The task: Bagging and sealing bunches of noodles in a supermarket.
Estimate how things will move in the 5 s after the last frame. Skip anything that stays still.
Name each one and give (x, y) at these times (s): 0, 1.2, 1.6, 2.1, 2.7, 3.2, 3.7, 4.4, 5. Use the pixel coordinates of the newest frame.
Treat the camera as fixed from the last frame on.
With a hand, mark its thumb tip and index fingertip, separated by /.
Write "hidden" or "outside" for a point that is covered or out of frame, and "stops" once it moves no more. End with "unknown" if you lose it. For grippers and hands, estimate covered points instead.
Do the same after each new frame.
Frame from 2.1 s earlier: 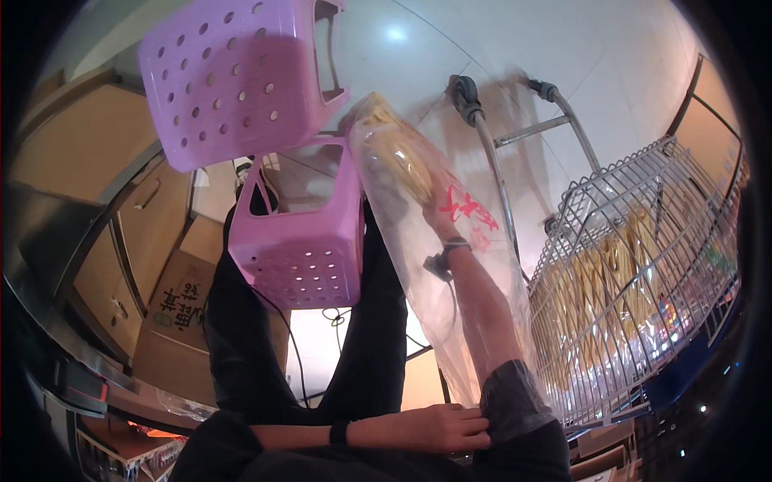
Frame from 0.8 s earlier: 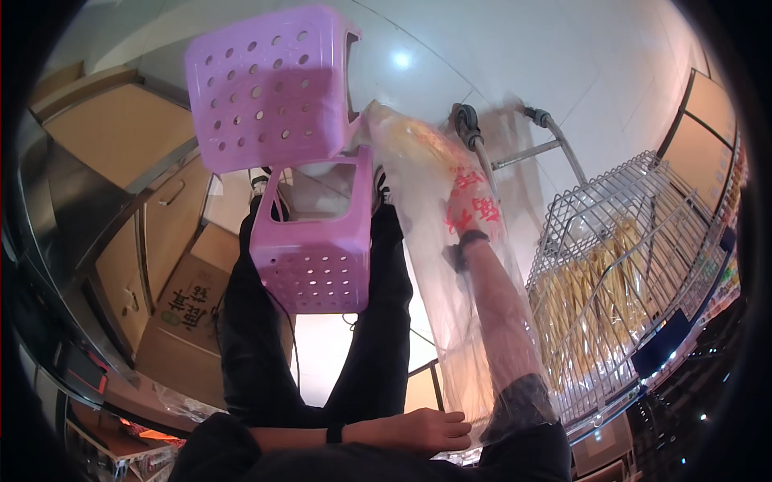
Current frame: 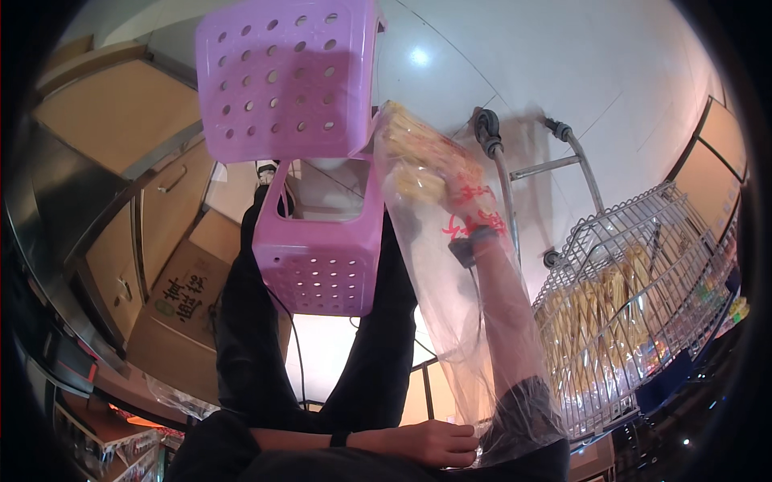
large clear plastic bag with red print: (456, 265) (471, 264) (478, 282) stops
bunch of yellow noodles in a narrow clear bag: hidden hidden hidden (622, 360) (622, 360) (617, 335) (615, 350) hidden hidden
left hand: (461, 456)/(468, 454) (463, 384)/(465, 365) (524, 375)/(534, 312) outside unknown
right hand: (439, 177)/(434, 160) (518, 374)/(536, 347) (580, 467)/(589, 455) (568, 375)/(590, 377) (599, 384)/(595, 387) (589, 379)/(605, 376) (599, 379)/(597, 376) unknown

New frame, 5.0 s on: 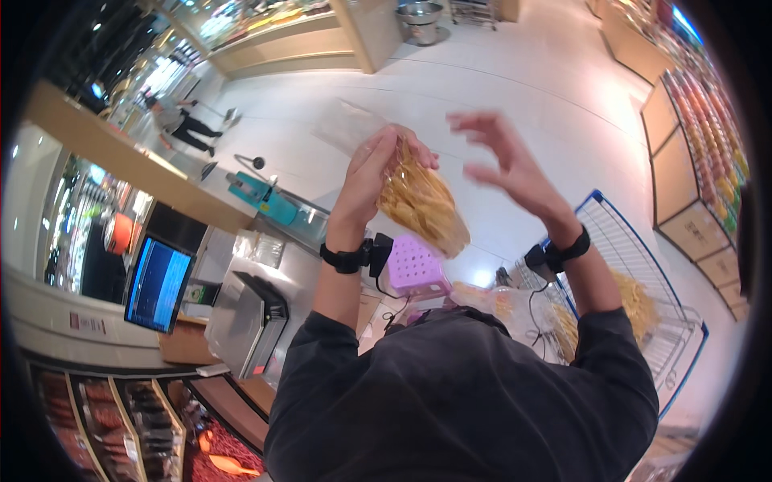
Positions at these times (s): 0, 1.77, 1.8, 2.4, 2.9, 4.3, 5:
bunch of yellow noodles in a narrow clear bag: (416, 199) (404, 255) (406, 256) (416, 253) (401, 260) (409, 274) (419, 269)
left hand: (393, 126)/(419, 147) (394, 245)/(390, 247) (397, 245)/(392, 247) (410, 238)/(404, 248) (420, 241)/(416, 249) (426, 248)/(423, 252) (403, 249)/(395, 256)
right hand: (466, 173)/(459, 127) (409, 237)/(408, 236) (410, 236)/(409, 235) (431, 243)/(430, 235) (430, 257)/(430, 257) (440, 256)/(436, 259) (418, 247)/(412, 223)

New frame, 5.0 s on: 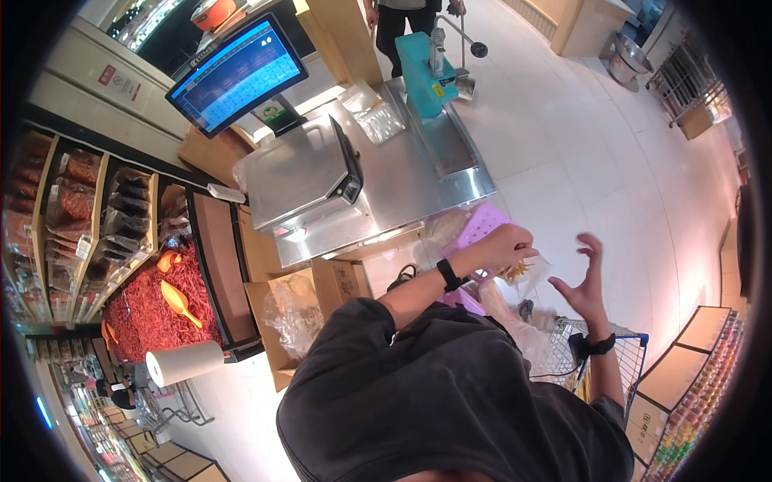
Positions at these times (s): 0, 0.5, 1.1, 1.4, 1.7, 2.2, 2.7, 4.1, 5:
bunch of yellow noodles in a narrow clear bag: (519, 271) (514, 271) (500, 262) (506, 265) (522, 265) (542, 271) (532, 262) (520, 263) (524, 260)
left hand: (533, 250)/(519, 247) (547, 238)/(527, 234) (524, 222)/(496, 226) (492, 243)/(504, 204) (524, 237)/(525, 221) (564, 222)/(558, 224) (556, 213)/(532, 219) (577, 192)/(543, 196) (574, 191)/(540, 195)
right hand: (554, 267)/(569, 246) (536, 271)/(547, 225) (518, 240)/(519, 224) (526, 210)/(521, 217) (546, 205)/(547, 219) (557, 236)/(562, 235) (542, 261)/(553, 257) (502, 286)/(514, 223) (494, 279)/(507, 225)

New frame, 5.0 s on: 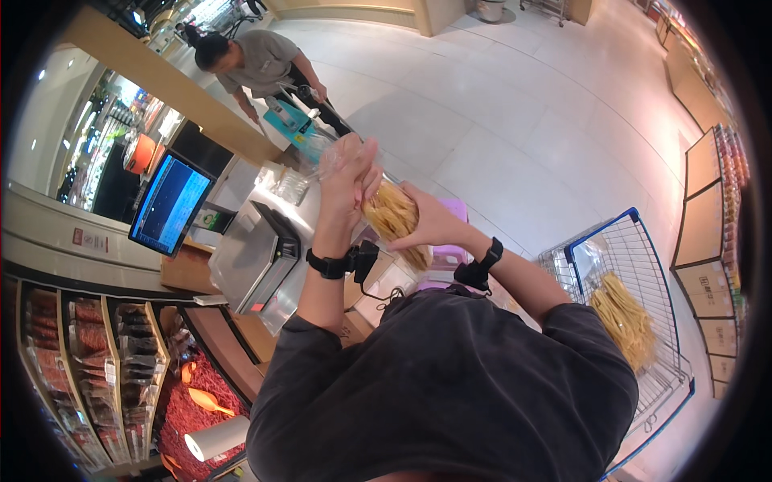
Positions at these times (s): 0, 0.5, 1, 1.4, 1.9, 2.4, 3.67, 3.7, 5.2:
bunch of yellow noodles in a narrow clear bag: (396, 219) (405, 221) (414, 229) (403, 195) (371, 150) (345, 138) (340, 183) (339, 184) (322, 195)
left hand: (374, 140)/(349, 164) (374, 145)/(357, 158) (389, 146)/(363, 174) (336, 137)/(340, 163) (311, 126)/(314, 142) (316, 124)/(312, 134) (303, 138)/(308, 140) (303, 139)/(308, 141) (308, 148)/(326, 151)
right hand: (394, 250)/(386, 202) (395, 241)/(405, 201) (410, 242)/(394, 202) (387, 212)/(398, 175) (364, 163)/(370, 135) (352, 150)/(353, 129) (329, 181)/(328, 175) (327, 181)/(327, 176) (312, 186)/(315, 175)

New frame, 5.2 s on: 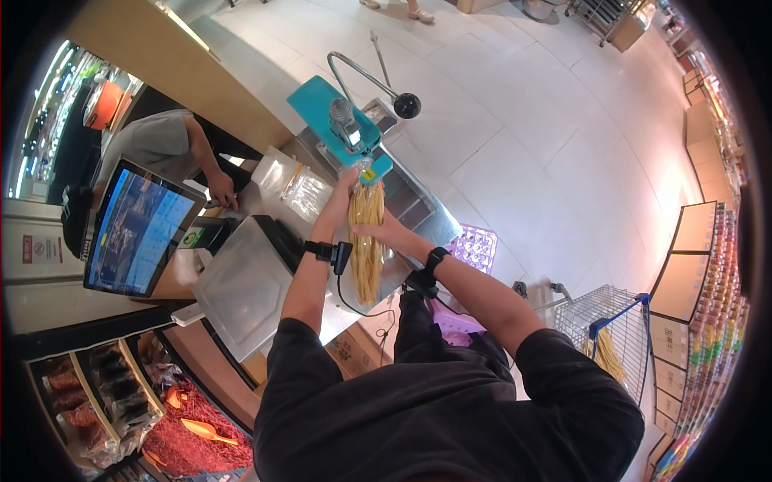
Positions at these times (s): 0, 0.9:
teal bag sealer's metal lever with black knob: (372, 78) (400, 109)
right hand: (355, 224)/(354, 199) (426, 149)/(435, 156)

